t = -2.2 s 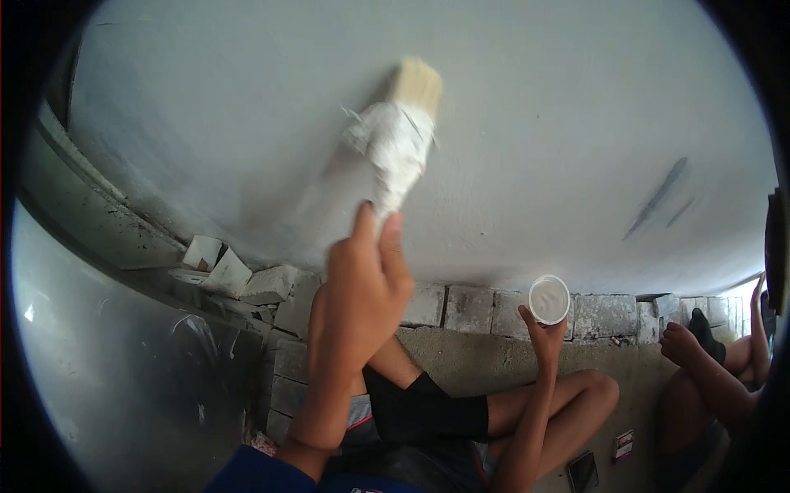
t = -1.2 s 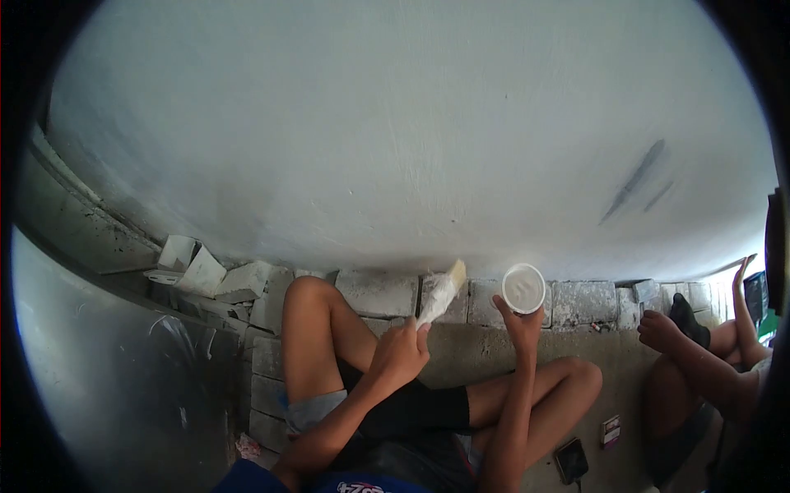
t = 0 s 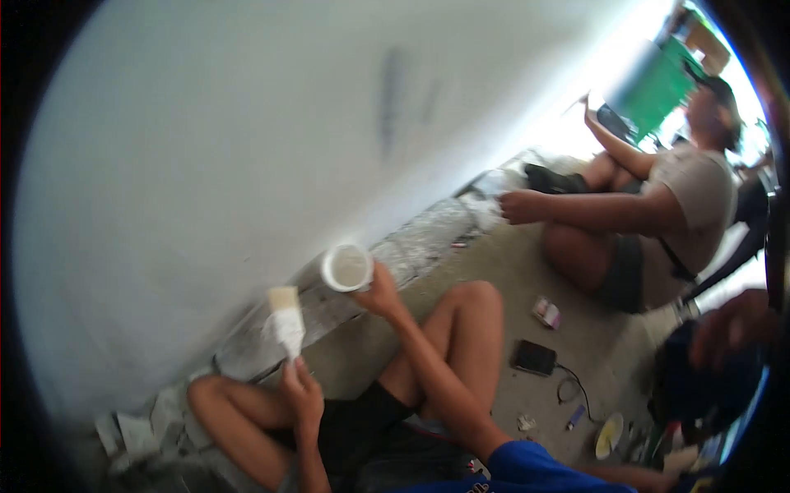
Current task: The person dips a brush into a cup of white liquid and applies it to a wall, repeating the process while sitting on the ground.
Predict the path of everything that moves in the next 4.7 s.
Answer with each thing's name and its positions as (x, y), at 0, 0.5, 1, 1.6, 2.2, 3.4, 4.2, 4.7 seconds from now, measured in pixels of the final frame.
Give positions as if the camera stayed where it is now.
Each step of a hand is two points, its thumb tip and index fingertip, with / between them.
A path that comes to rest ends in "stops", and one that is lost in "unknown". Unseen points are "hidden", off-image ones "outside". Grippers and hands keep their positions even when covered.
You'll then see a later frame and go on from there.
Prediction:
paintbrush with white-wrapped handle: (289, 330) (251, 333) (263, 332) (274, 333) (270, 329) (144, 299) (185, 297) (135, 289)
left hand: (299, 358)/(300, 362) (263, 366)/(265, 365) (269, 368)/(274, 371) (277, 366)/(283, 369) (275, 367)/(278, 366) (195, 347)/(188, 338) (215, 341)/(214, 344) (187, 339)/(189, 341)
right hand: (344, 288)/(353, 257) (382, 291)/(410, 250) (504, 454)/(503, 440) (499, 459)/(495, 450) (340, 294)/(359, 249) (338, 298)/(349, 257) (338, 303)/(345, 267) (338, 304)/(342, 274)

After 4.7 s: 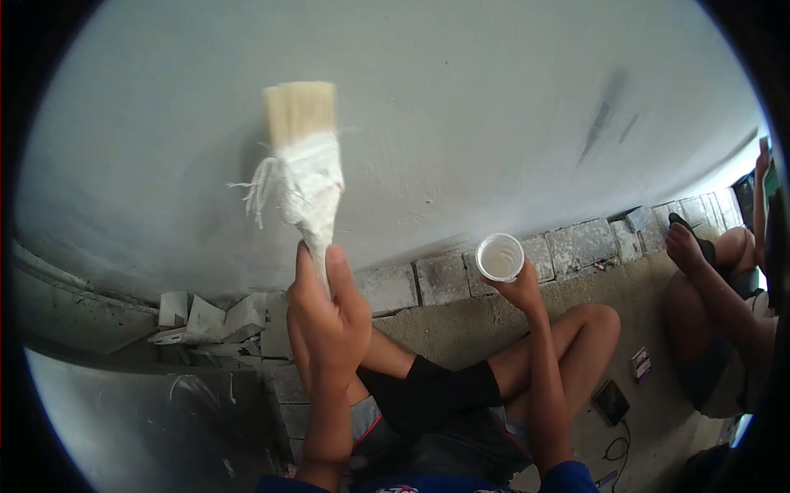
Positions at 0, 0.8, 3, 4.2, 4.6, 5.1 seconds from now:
paintbrush with white-wrapped handle: (311, 185) (421, 226) (321, 223) (365, 249) (417, 272) (396, 226)
plastic cup of white liquid: (500, 259) (511, 252) (520, 250) (517, 248) (519, 250) (513, 249)
left hand: (353, 251)/(350, 255) (424, 271)/(415, 273) (365, 280)/(346, 257) (394, 295)/(370, 278) (420, 305)/(411, 301) (408, 272)/(399, 270)
right hand: (484, 276)/(497, 250) (493, 268)/(507, 241) (491, 264)/(518, 231) (490, 263)/(516, 232) (498, 272)/(514, 247) (496, 266)/(513, 241)

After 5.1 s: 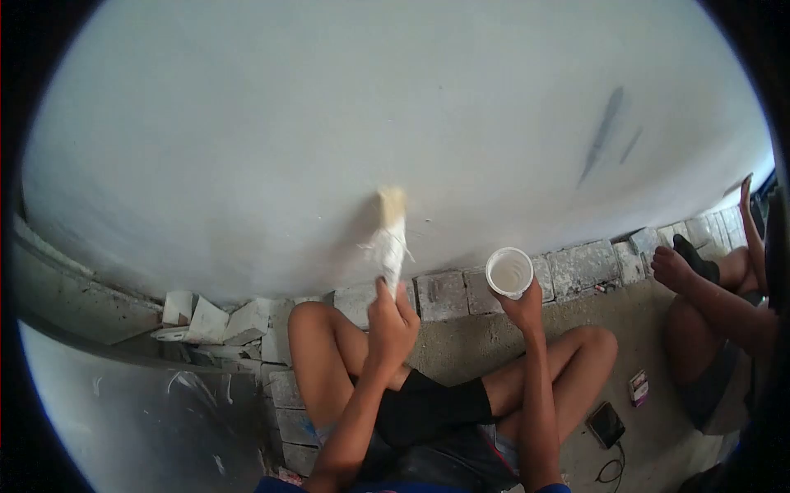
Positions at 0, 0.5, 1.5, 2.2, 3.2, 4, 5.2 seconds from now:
paintbrush with white-wrapped handle: (391, 246) (379, 223) (451, 297) (457, 317) (467, 307) (463, 319) (451, 321)
plastic cup of white liquid: (509, 272) (505, 270) (493, 282) (488, 286) (479, 301) (469, 304) (465, 304)
left hand: (401, 292)/(393, 290) (403, 278)/(398, 281) (430, 323)/(417, 319) (436, 341)/(419, 328) (479, 312)/(468, 300) (473, 328)/(462, 315) (439, 350)/(422, 355)
right hand: (493, 289)/(511, 263) (490, 285)/(508, 260) (497, 293)/(499, 257) (488, 304)/(498, 264) (476, 312)/(486, 273) (462, 314)/(476, 277) (467, 318)/(472, 279)

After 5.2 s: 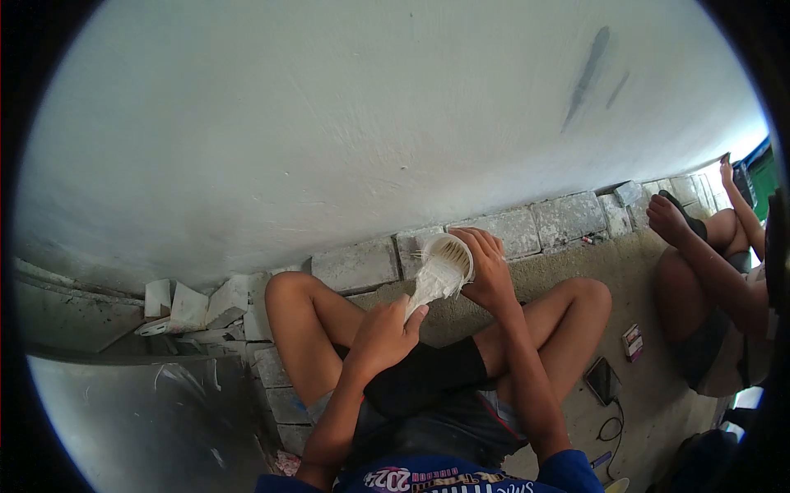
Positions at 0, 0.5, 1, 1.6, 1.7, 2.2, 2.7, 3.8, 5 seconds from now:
paintbrush with white-wrapped handle: (434, 279) (434, 280) (430, 275) (434, 279) (435, 279) (438, 281) (413, 213) (404, 243) (399, 200)
plastic cup of white liquid: (448, 259) (453, 252) (459, 250) (457, 250) (456, 250) (459, 251) (472, 241) (480, 235) (487, 235)
left hand: (424, 310)/(407, 317) (422, 308)/(403, 319) (419, 304)/(403, 316) (424, 308)/(409, 320) (426, 309)/(410, 320) (428, 314)/(426, 318) (418, 247)/(428, 256) (406, 272)/(415, 284) (404, 230)/(416, 242)
right hand: (451, 274)/(454, 232) (451, 274)/(462, 230) (459, 269)/(466, 228) (461, 267)/(464, 227) (459, 267)/(464, 227) (458, 267)/(468, 227) (475, 256)/(482, 220) (481, 251)/(489, 218) (485, 251)/(494, 220)

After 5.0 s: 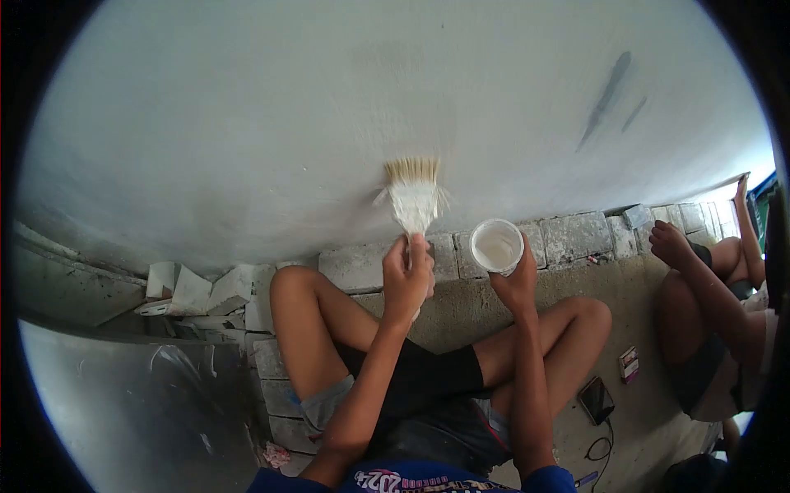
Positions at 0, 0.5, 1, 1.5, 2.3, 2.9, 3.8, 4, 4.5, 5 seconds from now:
paintbrush with white-wrapped handle: (413, 205) (385, 114) (365, 194) (399, 234) (382, 202) (410, 218) (384, 30) (434, 148) (399, 75) (432, 215)
left hand: (416, 235)/(427, 247) (399, 169)/(415, 193) (372, 256)/(375, 245) (394, 278)/(384, 251) (367, 267)/(358, 227) (399, 270)/(391, 236) (383, 161)/(360, 104) (422, 217)/(411, 177) (399, 182)/(378, 132) (417, 264)/(411, 236)

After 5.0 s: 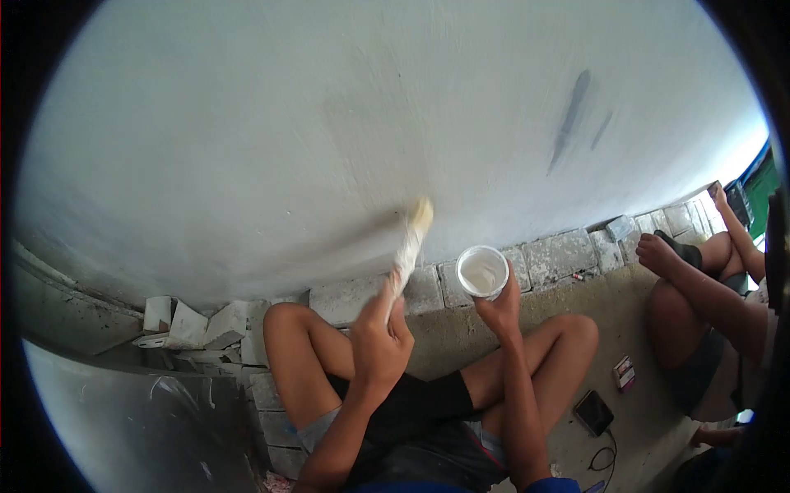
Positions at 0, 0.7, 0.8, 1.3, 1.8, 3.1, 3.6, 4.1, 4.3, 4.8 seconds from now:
paintbrush with white-wrapped handle: (407, 251) (413, 243) (386, 177) (422, 268) (418, 256) (410, 276) (413, 281) (412, 268) (414, 249) (417, 244)
plastic cup of white liquid: (481, 272) (484, 272) (483, 271) (484, 272) (483, 272) (487, 272) (495, 270) stops
left hand: (396, 298)/(389, 272) (399, 295)/(392, 267) (379, 264)/(364, 225) (414, 302)/(406, 280) (414, 294)/(404, 266) (399, 307)/(399, 303) (406, 314)/(401, 311) (402, 305)/(400, 301) (406, 292)/(403, 291) (410, 287)/(406, 280)
right hand: (474, 286)/(488, 259) (476, 286)/(489, 260) (474, 285)/(488, 259) (473, 285)/(489, 259) (472, 288)/(486, 262) (471, 283)/(499, 257) stops

